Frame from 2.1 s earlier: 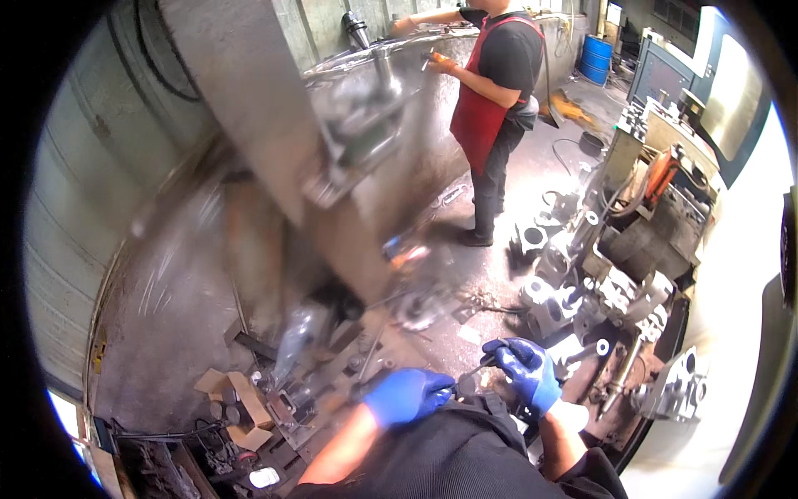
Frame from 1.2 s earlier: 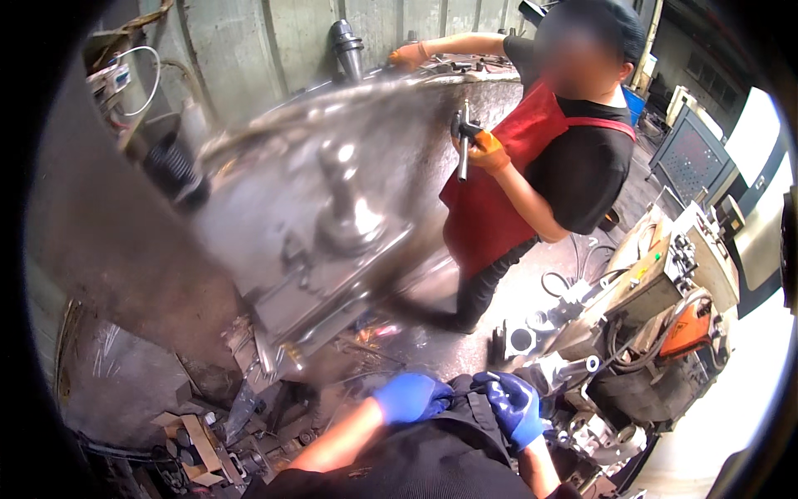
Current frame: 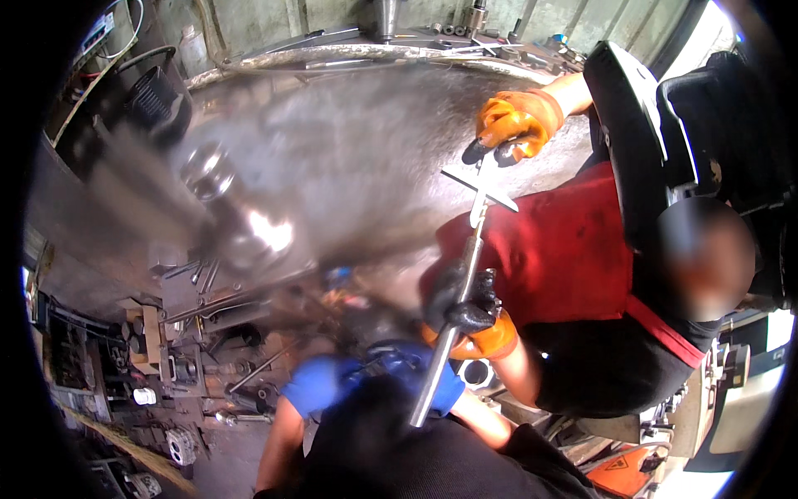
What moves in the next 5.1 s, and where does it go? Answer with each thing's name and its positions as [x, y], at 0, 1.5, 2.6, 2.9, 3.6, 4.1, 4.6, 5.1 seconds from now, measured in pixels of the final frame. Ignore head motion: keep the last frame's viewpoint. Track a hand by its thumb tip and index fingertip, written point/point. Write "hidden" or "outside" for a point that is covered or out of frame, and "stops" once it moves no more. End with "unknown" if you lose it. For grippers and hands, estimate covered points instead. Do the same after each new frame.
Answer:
long steel hex key: hidden hidden hidden hidden hidden [375, 350] [415, 356] [461, 359]
long steel cylindrical tool holder: [448, 332] [448, 332] [448, 332] [448, 332] [448, 332] [448, 332] [448, 332] [409, 288]
left hand: [354, 384]/[357, 368] [349, 382]/[353, 372] [345, 384]/[347, 369] [344, 384]/[348, 369] [343, 375]/[346, 362] [343, 353]/[352, 342] [363, 346]/[372, 304] [399, 318]/[404, 333]
right hand: [384, 371]/[371, 357] [380, 374]/[370, 358] [373, 373]/[365, 360] [375, 375]/[367, 360] [382, 378]/[369, 359] [389, 369]/[379, 353] [421, 371]/[411, 357] [474, 344]/[461, 324]

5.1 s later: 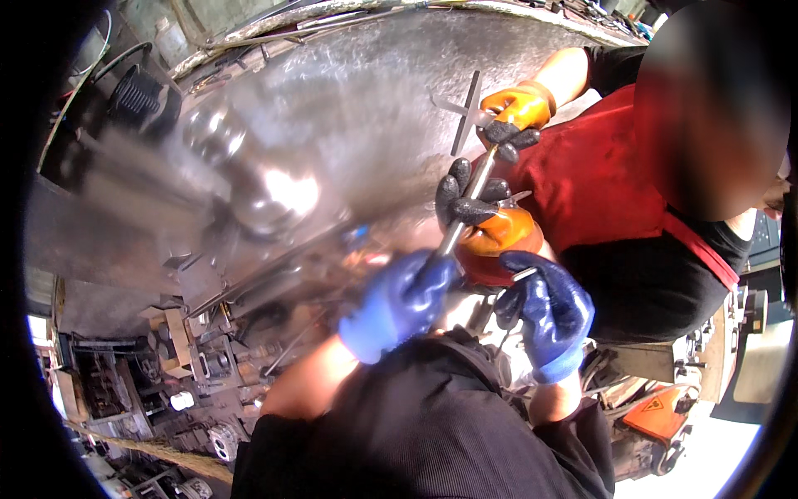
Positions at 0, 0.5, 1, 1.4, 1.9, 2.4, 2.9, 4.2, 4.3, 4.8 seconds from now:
long steel hex key: [516, 299] [501, 334] [472, 350] [483, 356] [470, 364] [491, 363] [468, 358] [370, 331] [377, 336] [402, 336]
long steel cylindrical tool holder: [456, 227] [462, 263] [500, 265] [509, 280] [513, 277] [511, 278] [508, 276] [518, 243] [522, 248] [534, 264]
gold end mill bit: hidden hidden hidden hidden [548, 152] [540, 159] hidden [543, 136] [551, 137] [560, 138]
left hand: [443, 265]/[448, 281] [471, 254]/[480, 290] [513, 221]/[519, 259] [522, 240]/[525, 274] [522, 247]/[524, 278] [516, 253]/[516, 285] [510, 239]/[518, 275] [512, 252]/[517, 274] [514, 262]/[521, 280] [516, 272]/[524, 284]
right hand: [529, 281]/[512, 262] [503, 351]/[504, 325] [462, 370]/[472, 350] [471, 368]/[483, 356] [464, 362]/[472, 346] [511, 381]/[519, 356] [466, 360]/[476, 347] [447, 369]/[423, 324] [447, 378]/[427, 330] [472, 362]/[473, 329]

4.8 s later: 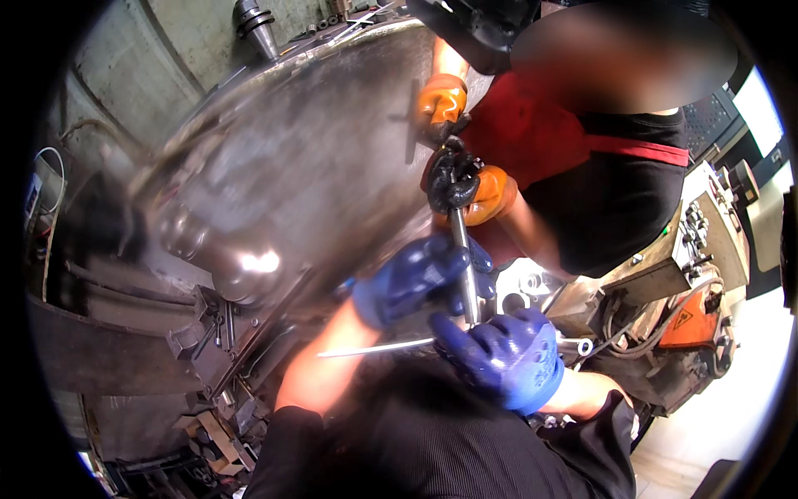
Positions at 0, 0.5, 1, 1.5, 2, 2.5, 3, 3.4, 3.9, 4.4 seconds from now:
long steel hex key: [387, 347] [418, 341] [448, 335] [474, 329] hidden hidden hidden [494, 334] [502, 340] [388, 376]
long steel cylindrical tool holder: [461, 240] [454, 230] [444, 240] [441, 238] [447, 240] [460, 243] [469, 252] [458, 240] [459, 236] [480, 234]
gold end mill bit: [437, 130] [441, 129] [421, 135] [406, 139] [418, 136] [423, 134] [428, 131] [433, 129] [436, 125] [452, 126]
left hand: [463, 254]/[480, 263] [454, 250]/[473, 254] [454, 264]/[468, 262] [458, 266]/[468, 265] [469, 280]/[473, 272] [478, 285]/[484, 275] [483, 280]/[490, 275] [473, 276]/[481, 275] [469, 268]/[480, 264] [484, 274]/[502, 268]
right hand: [461, 348]/[443, 317] [450, 349]/[439, 310] [458, 340]/[473, 312] [509, 335]/[502, 317] [500, 337]/[497, 325] [507, 344]/[502, 328] [504, 342]/[494, 325] [523, 342]/[522, 325] [552, 365]/[545, 332] [440, 374]/[411, 349]

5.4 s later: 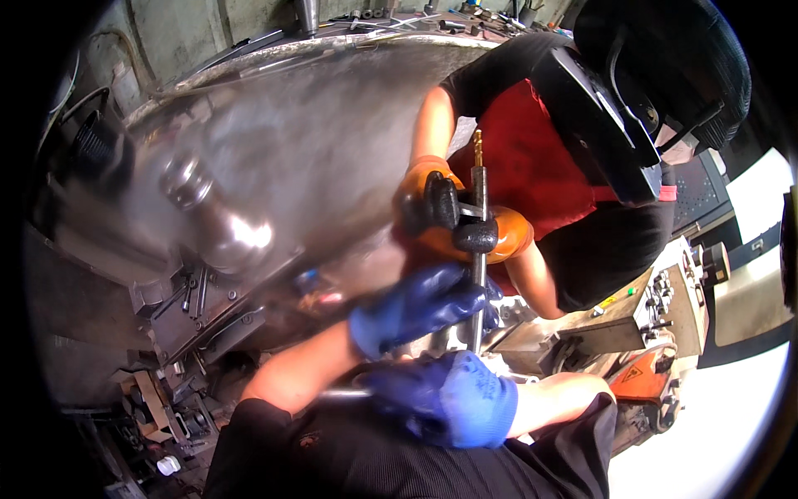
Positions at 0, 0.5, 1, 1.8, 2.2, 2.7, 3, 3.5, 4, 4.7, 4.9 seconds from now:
long steel hex key: [352, 394] [515, 129] [504, 124] [499, 124] [496, 136] [452, 222] [389, 291] [393, 323] [355, 364] [312, 408] [300, 419]
long steel cylindrical tool holder: [479, 259] [481, 265] [481, 268] [462, 272] [446, 279] [387, 315] [361, 332] [352, 353] [300, 400] [239, 449] [232, 449]
gold end mill bit: [478, 147] [489, 154] [493, 164] [482, 170] [474, 183] [426, 266] [375, 315] [367, 342] [263, 408] [153, 464] [154, 470]
left hand: [483, 299]/[492, 295] [486, 300]/[498, 304] [477, 294]/[489, 313] [456, 311]/[471, 309] [445, 318]/[455, 330] [377, 320]/[392, 305] [365, 341]/[364, 310] [370, 362]/[356, 338] [376, 374]/[366, 363] [157, 462]/[159, 454] [160, 467]/[163, 459]
right hand: [410, 405]/[381, 390] [513, 148]/[494, 152] [498, 151]/[478, 151] [488, 145]/[466, 149] [485, 161]/[462, 164] [434, 246]/[420, 240] [388, 305]/[384, 300] [372, 344]/[383, 344] [375, 349]/[397, 353] [329, 407]/[326, 406] [316, 419]/[307, 413]

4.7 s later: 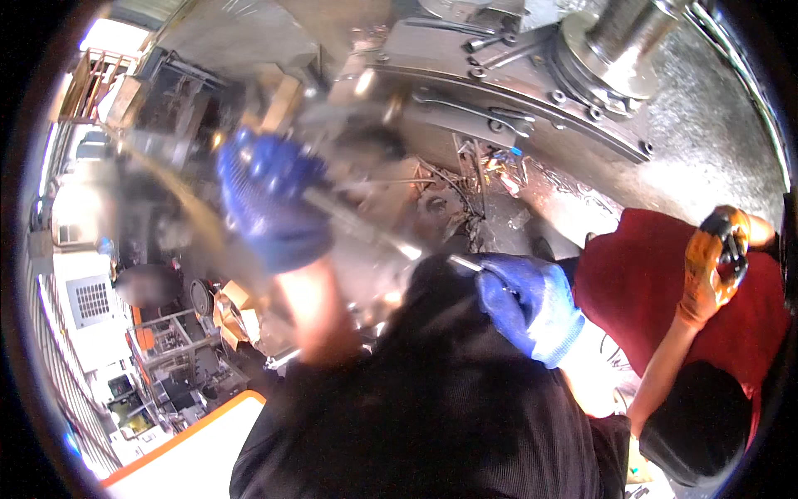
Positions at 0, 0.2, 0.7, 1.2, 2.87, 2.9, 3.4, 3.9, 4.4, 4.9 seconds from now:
long steel hex key: [466, 263] [442, 258] [455, 257] [469, 255] [454, 224] [456, 223] [446, 245] [460, 264] [447, 236] [468, 240]
long steel cylindrical tool holder: [343, 215] [338, 209] [363, 198] [369, 197] [358, 173] [358, 173] [360, 176] [344, 176] [356, 184] [349, 176]
gold end mill bit: [219, 140] [213, 147] [239, 118] hidden hidden hidden [274, 118] [251, 112] hidden hidden
left hand: [228, 141]/[243, 136] [225, 149]/[241, 144] [255, 128]/[277, 125] [292, 132]/[295, 149] [280, 128]/[292, 132] [280, 127]/[292, 132] [286, 118]/[297, 124] [267, 112]/[270, 136] [277, 130]/[289, 141] [289, 123]/[297, 144]
right hand: [486, 284]/[477, 276] [461, 278]/[454, 261] [455, 275]/[437, 276] [463, 266]/[466, 229] [495, 243]/[476, 233] [491, 246]/[475, 235] [469, 283]/[459, 275] [476, 272]/[454, 270] [473, 267]/[473, 241] [534, 232]/[485, 249]

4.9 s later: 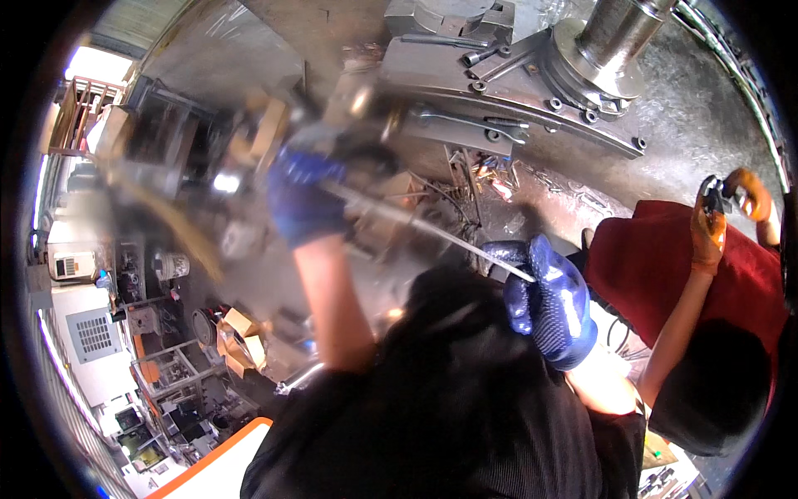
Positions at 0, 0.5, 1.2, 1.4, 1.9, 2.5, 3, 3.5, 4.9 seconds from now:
long steel hex key: [476, 251] [453, 240] [439, 245] [444, 246] [475, 259] hidden hidden hidden hidden
long steel cylindrical tool holder: [352, 196] [349, 193] [346, 192] [345, 192] [371, 209] [448, 233] [455, 238] [526, 215] [536, 189]
gold end mill bit: hidden hidden hidden hidden hidden [383, 175] [373, 178] [418, 209] [437, 211]
left hand: [288, 145]/[298, 167] [327, 151]/[330, 174] [332, 169]/[332, 177] [334, 167]/[332, 176] [309, 156]/[321, 160] [394, 189]/[372, 157] [335, 163]/[359, 146] [400, 191]/[408, 172] [427, 198]/[439, 190]
right hand: [540, 238]/[493, 258] [514, 293]/[502, 253] [503, 312]/[483, 263] [515, 315]/[485, 274] [510, 287]/[495, 256] [493, 296]/[487, 303] [498, 303]/[501, 310] [532, 271]/[527, 281] [559, 226]/[571, 229]

